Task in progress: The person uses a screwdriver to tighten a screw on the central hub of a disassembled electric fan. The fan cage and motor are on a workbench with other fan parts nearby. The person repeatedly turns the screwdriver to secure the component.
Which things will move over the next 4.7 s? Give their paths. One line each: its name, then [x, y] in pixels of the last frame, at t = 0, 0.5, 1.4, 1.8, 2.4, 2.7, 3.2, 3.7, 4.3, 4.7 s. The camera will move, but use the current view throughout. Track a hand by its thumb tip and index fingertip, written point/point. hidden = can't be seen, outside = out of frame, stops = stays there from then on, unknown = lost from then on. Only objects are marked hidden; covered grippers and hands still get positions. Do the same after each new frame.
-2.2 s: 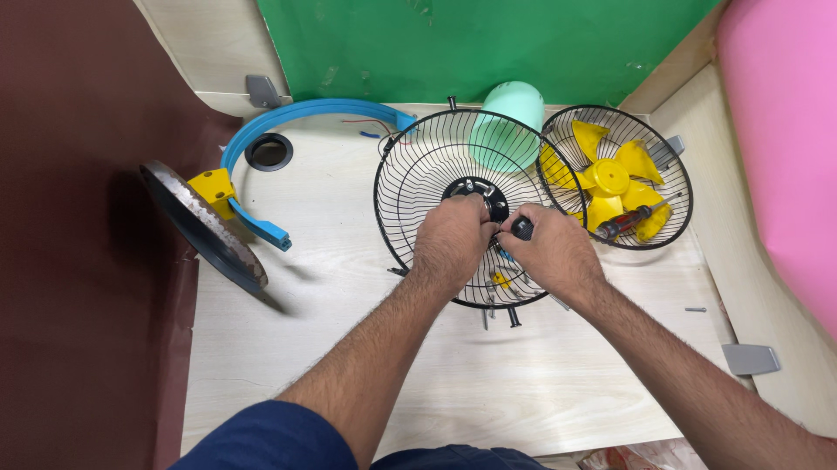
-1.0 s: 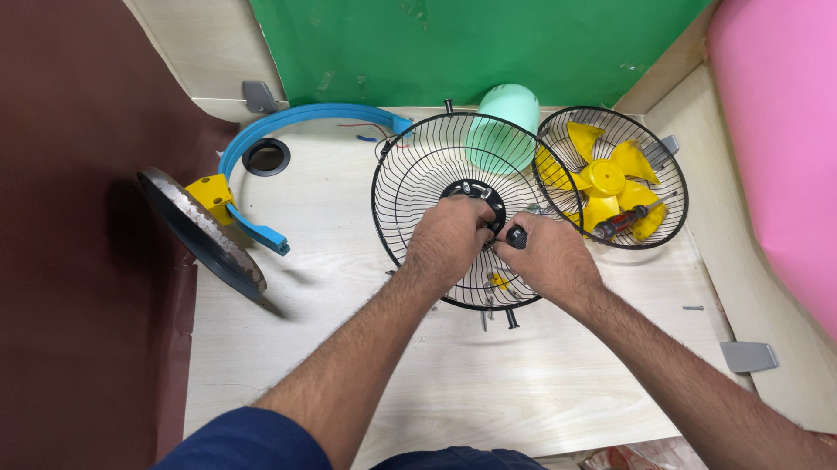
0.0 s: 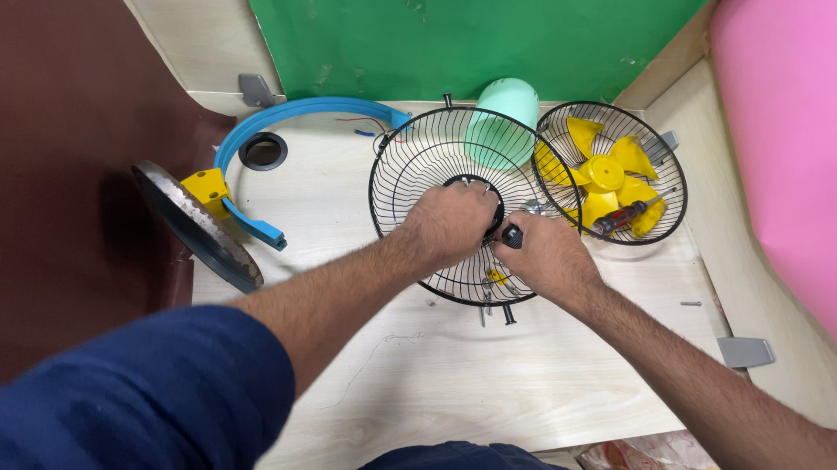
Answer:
black-handled screwdriver: [510, 236] [505, 249] [500, 251] [503, 251] [501, 247] [498, 251] [496, 251] [501, 247] [500, 247] [515, 233]
left hand: [481, 229]/[471, 213] [466, 239]/[465, 228] [463, 241]/[465, 225] [455, 248]/[463, 231] [468, 237]/[467, 225] [456, 244]/[457, 226] [471, 237]/[463, 221] [479, 234]/[456, 230] [474, 237]/[471, 219] [455, 233]/[459, 219]
right hand: [499, 246]/[509, 246] [504, 258]/[518, 258] [501, 265]/[521, 269] [503, 266]/[519, 265] [501, 262]/[512, 259] [499, 266]/[516, 269] [496, 267]/[506, 261] [495, 260]/[503, 262] [495, 262]/[500, 263] [498, 244]/[506, 241]

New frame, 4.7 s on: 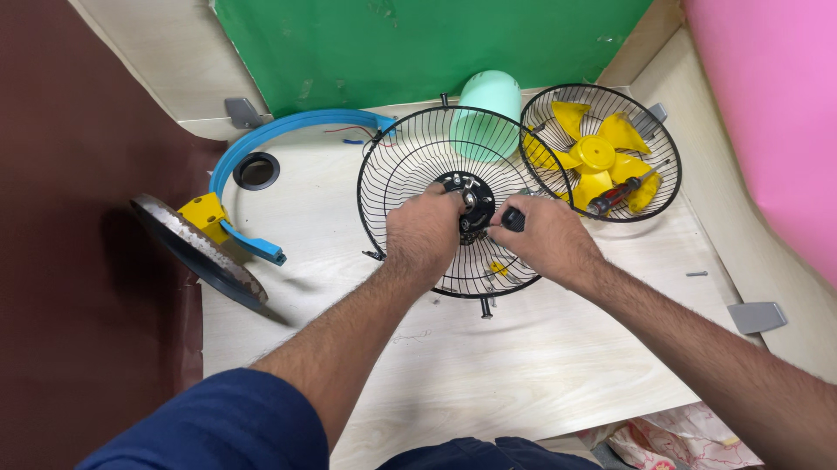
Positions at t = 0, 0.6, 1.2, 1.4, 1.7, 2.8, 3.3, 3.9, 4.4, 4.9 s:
black-handled screwdriver: [510, 221] [484, 216] [515, 208] [514, 209] [496, 214] [497, 193] [487, 204] [496, 197] [472, 213] [464, 219]
left hand: [450, 227]/[453, 213] [458, 241]/[438, 198] [465, 244]/[460, 198] [463, 242]/[459, 199] [458, 242]/[459, 199] [402, 224]/[384, 227] [374, 212]/[414, 217] [393, 218]/[413, 217] [405, 230]/[416, 221] [403, 227]/[416, 220]
right hand: [494, 234]/[502, 230] [481, 230]/[486, 227] [503, 224]/[513, 220] [504, 226]/[514, 222] [486, 229]/[490, 222] [479, 211]/[484, 189] [466, 229]/[479, 199] [472, 212]/[484, 200] [460, 230]/[470, 227] [451, 230]/[471, 224]

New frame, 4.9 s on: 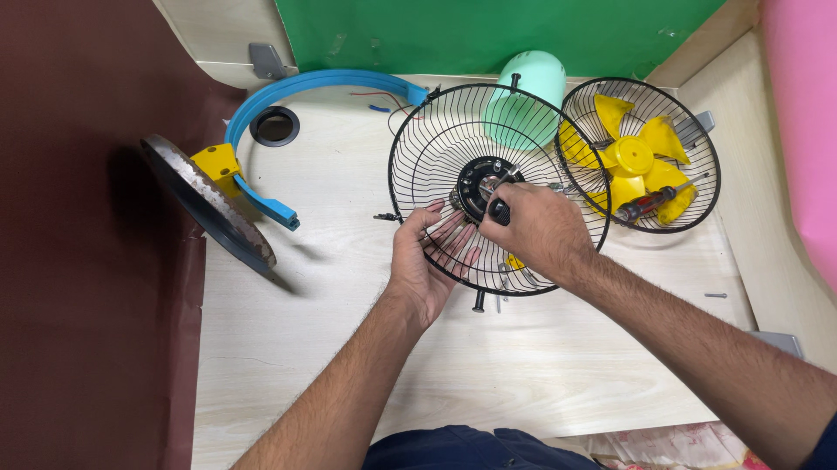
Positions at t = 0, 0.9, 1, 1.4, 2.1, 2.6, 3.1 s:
black-handled screwdriver: [497, 211] [601, 237] [602, 240] [658, 271] [629, 318] [638, 314] [637, 315]
left hand: [436, 212]/[445, 206] [440, 217]/[445, 209] [439, 216]/[446, 208] [375, 196]/[438, 206] [448, 207]/[448, 208] [443, 201]/[450, 218] [439, 198]/[458, 214]
right hand: [483, 221]/[503, 217] [588, 152]/[589, 156] [592, 157]/[596, 158] [651, 181]/[648, 188] [596, 240]/[607, 246] stops

